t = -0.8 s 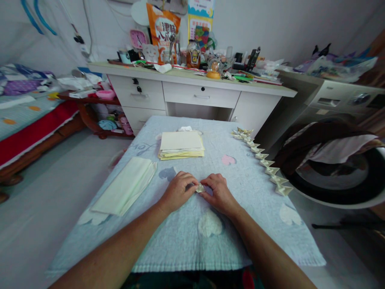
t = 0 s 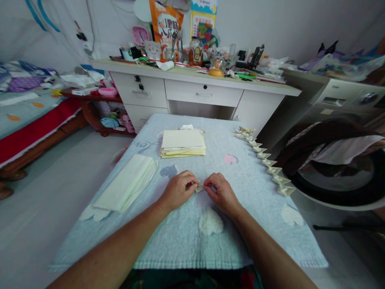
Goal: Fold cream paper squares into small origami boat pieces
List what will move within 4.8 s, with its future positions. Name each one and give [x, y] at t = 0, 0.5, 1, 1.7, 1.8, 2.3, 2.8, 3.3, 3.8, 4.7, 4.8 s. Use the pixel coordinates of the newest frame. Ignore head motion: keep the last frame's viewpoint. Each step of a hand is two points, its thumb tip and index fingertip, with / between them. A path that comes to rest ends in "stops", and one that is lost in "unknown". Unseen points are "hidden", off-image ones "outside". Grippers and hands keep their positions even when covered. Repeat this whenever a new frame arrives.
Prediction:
small folded cream paper boat: [200, 187] [200, 183] [200, 180] [202, 182] [204, 183] [203, 184] [203, 181] [205, 181] [207, 180] [204, 183] [204, 183]
left hand: [195, 185]/[199, 188] [195, 180]/[198, 182] [194, 177]/[197, 180] [197, 179]/[200, 182] [199, 181]/[202, 184] [199, 182]/[202, 184] [197, 177]/[199, 179] [199, 177]/[199, 179] [197, 176]/[198, 179] [204, 185]/[201, 182] [203, 185]/[203, 183]
right hand: [206, 187]/[204, 189] [210, 183]/[208, 184] [210, 182]/[209, 183] [208, 186]/[206, 182] [206, 187]/[205, 182] [206, 186]/[205, 186] [208, 184]/[207, 184] [205, 188]/[206, 181] [206, 184]/[206, 181] [205, 185]/[205, 187] [206, 185]/[206, 188]

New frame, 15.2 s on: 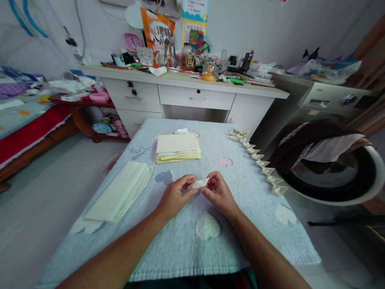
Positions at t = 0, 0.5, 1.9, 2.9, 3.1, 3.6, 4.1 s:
left hand: [196, 189]/[197, 179] [199, 191]/[200, 184] [197, 191]/[201, 184] [198, 194]/[203, 185] [196, 191]/[202, 183] [196, 188]/[197, 188] [194, 186]/[194, 188]
right hand: [201, 189]/[208, 180] [199, 190]/[204, 189] [200, 190]/[203, 189] [202, 189]/[202, 189] [203, 185]/[203, 186] [201, 188]/[205, 187] [202, 190]/[198, 189]

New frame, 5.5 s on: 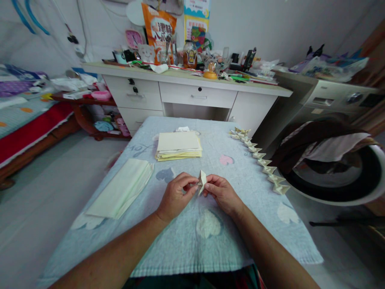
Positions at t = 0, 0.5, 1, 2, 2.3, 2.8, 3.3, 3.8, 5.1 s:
left hand: [196, 186]/[199, 183] [198, 185]/[197, 188] [195, 186]/[196, 188] [195, 185]/[197, 188] [197, 185]/[197, 186] [197, 188]/[197, 185] [195, 186]/[197, 187] [194, 184]/[197, 184] [184, 178]/[189, 175]
right hand: [205, 185]/[203, 185] [204, 186]/[201, 185] [204, 185]/[202, 189] [203, 185]/[202, 191] [202, 187]/[200, 191] [202, 186]/[201, 191] [203, 186]/[201, 187] [204, 186]/[205, 178] [213, 183]/[207, 182]

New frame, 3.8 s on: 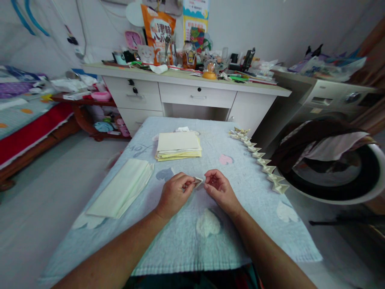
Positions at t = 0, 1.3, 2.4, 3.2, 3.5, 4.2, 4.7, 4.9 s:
small folded cream paper boat: [198, 182] [200, 183] [246, 138] [241, 135] hidden hidden hidden hidden
left hand: [194, 183]/[196, 184] [184, 178]/[188, 174] [186, 179]/[189, 177] [187, 180]/[190, 179] [187, 180]/[191, 179] [186, 179]/[189, 178] [175, 169]/[176, 168] [175, 170]/[177, 168]
right hand: [204, 186]/[205, 178] [213, 183]/[207, 182] [251, 139]/[247, 140] [246, 137]/[243, 139] [239, 146]/[236, 145] [227, 153]/[228, 150] [196, 157]/[194, 149] [190, 151]/[188, 141]

